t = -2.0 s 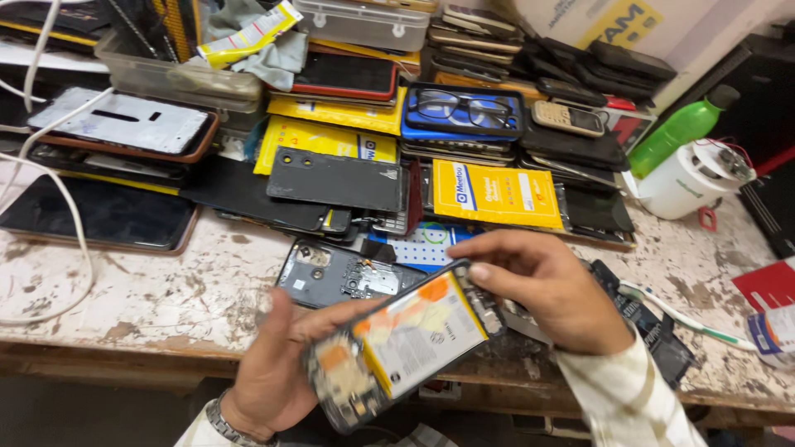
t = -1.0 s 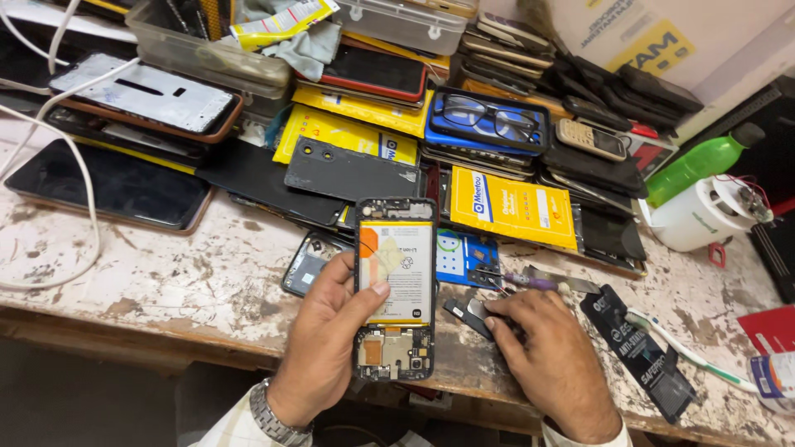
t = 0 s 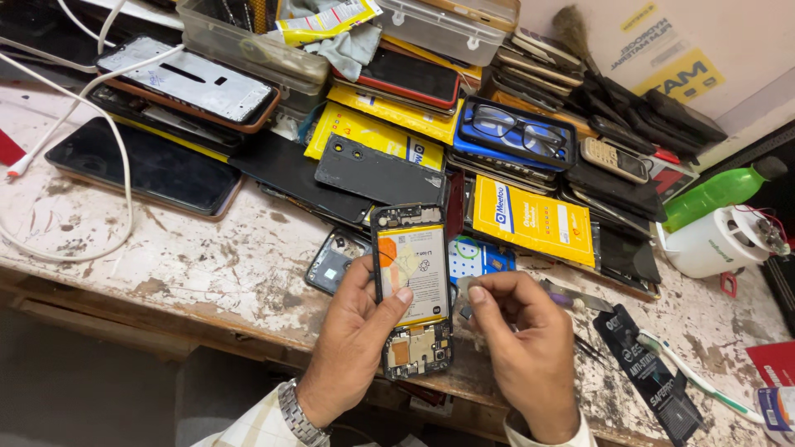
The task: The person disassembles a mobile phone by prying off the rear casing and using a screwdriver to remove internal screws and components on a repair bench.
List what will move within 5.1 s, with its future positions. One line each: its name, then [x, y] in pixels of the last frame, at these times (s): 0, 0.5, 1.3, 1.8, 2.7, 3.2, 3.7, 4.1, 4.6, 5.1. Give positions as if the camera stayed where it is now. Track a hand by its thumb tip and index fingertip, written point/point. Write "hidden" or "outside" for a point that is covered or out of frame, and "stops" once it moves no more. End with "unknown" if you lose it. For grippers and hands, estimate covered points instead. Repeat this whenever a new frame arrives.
flat metal pry tool: [467, 304] [457, 296] [469, 307] [475, 317] hidden hidden hidden [488, 319] [484, 334] [479, 349]
left hand: [404, 291]/[407, 262] [407, 296]/[408, 266] [406, 300]/[408, 274] [400, 298]/[408, 263] [404, 299]/[407, 265] [409, 307]/[410, 273] [408, 307]/[406, 276] [405, 300]/[416, 267] [449, 332]/[417, 262] [462, 331]/[417, 267]
right hand: [474, 292]/[472, 288] [460, 287]/[465, 286] [463, 278]/[461, 283] [465, 284]/[462, 288] [464, 284]/[472, 284] [456, 282]/[467, 279] [448, 275]/[459, 275] [465, 276]/[474, 277] [459, 282]/[472, 284] [461, 283]/[466, 279]

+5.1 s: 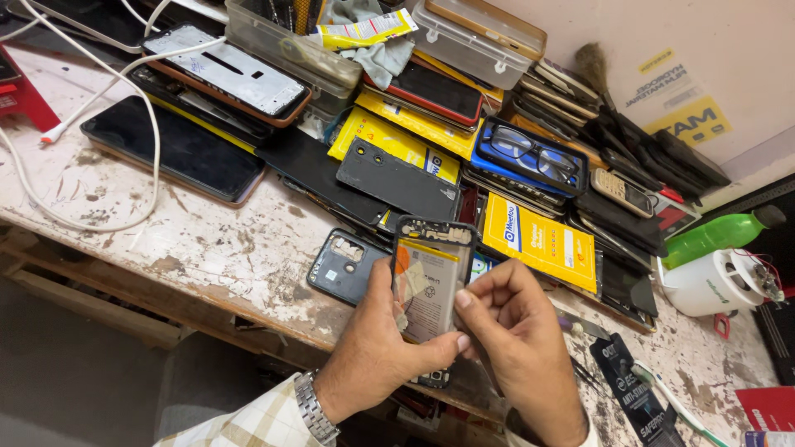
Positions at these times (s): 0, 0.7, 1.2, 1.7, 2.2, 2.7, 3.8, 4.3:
opened smartphone with exposed battery: [430, 300] [439, 303] [437, 309] [430, 293] [417, 273] [447, 320] [431, 308] [435, 299]
flat metal pry tool: [484, 360] hidden hidden hidden hidden hidden [491, 342] hidden
left hand: [466, 343]/[425, 276] [413, 298]/[435, 266] [413, 301]/[434, 271] [402, 286]/[420, 260] [384, 275]/[400, 249] [352, 277]/[433, 316] [410, 333]/[424, 313] [408, 330]/[427, 308]
right hand: [466, 296]/[471, 293] [465, 282]/[472, 272] [458, 289]/[470, 269] [478, 315]/[486, 293] [463, 342]/[474, 303] [521, 293]/[511, 269] [492, 308]/[497, 299] [472, 316]/[484, 293]

